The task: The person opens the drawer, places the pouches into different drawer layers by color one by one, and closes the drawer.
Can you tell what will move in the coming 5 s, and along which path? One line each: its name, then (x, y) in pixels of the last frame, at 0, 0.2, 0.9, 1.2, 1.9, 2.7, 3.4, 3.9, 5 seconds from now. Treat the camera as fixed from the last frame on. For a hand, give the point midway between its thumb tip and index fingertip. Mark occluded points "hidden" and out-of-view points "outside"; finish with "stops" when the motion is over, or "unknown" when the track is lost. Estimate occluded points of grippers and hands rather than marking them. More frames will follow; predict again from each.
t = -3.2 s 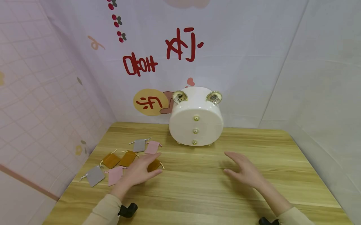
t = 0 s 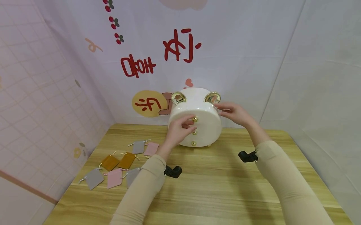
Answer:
white drawer with gold knob: (195, 118) (195, 118) (195, 118) (195, 119) (196, 123) (196, 131) (195, 135) stops
left hand: (196, 122) (196, 121) (197, 120) (197, 120) (198, 128) (199, 141) (197, 150) (196, 152) (151, 159)

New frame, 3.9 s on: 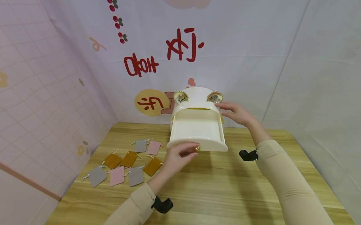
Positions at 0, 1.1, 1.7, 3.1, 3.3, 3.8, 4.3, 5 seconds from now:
gray drawstring pouch: (136, 177) (136, 177) (136, 177) (136, 177) (136, 177) (136, 177) (137, 172) (138, 161)
left hand: (198, 151) (153, 158) (135, 160) (136, 171) (136, 171) (136, 170) (136, 165) (135, 152)

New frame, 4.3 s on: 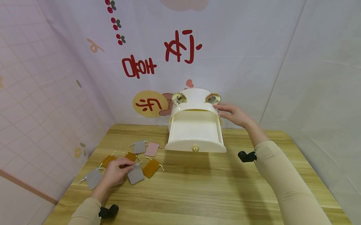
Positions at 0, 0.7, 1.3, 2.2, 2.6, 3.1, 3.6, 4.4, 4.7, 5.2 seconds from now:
gray drawstring pouch: (135, 174) (137, 163) (141, 145) (176, 130) (192, 131) (203, 126) (206, 122) (206, 132) stops
left hand: (134, 167) (134, 154) (140, 136) (177, 119) (194, 120) (206, 115) (210, 111) (210, 110) (205, 114) (176, 115)

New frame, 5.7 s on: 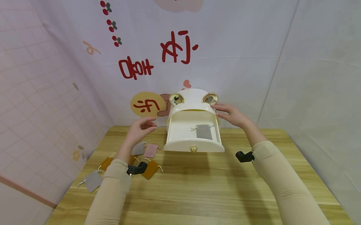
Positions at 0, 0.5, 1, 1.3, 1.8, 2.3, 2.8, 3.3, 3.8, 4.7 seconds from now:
left hand: (156, 124) (144, 133) (140, 138) (138, 141) (137, 143) (138, 144) (137, 145) (136, 147) (136, 146) (140, 138)

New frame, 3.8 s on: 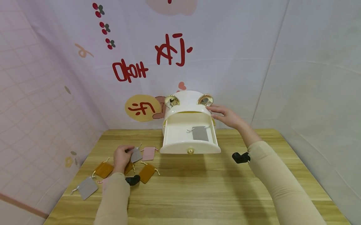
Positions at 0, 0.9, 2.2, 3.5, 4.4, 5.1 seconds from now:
gray drawstring pouch: (135, 155) (138, 149) (147, 133) (179, 124) (182, 132) (182, 132)
left hand: (132, 150) (135, 141) (146, 124) (179, 112) (180, 117) (159, 128)

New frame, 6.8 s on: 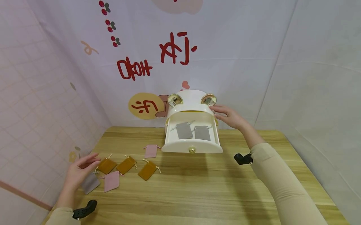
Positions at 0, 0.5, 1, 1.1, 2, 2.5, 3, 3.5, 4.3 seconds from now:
gray drawstring pouch: (91, 183) (91, 183) (91, 183) (91, 183) (90, 183) (90, 183) (90, 181) (94, 174) (117, 159)
left hand: (97, 160) (91, 167) (89, 174) (89, 175) (89, 178) (88, 177) (87, 173) (90, 164) (117, 149)

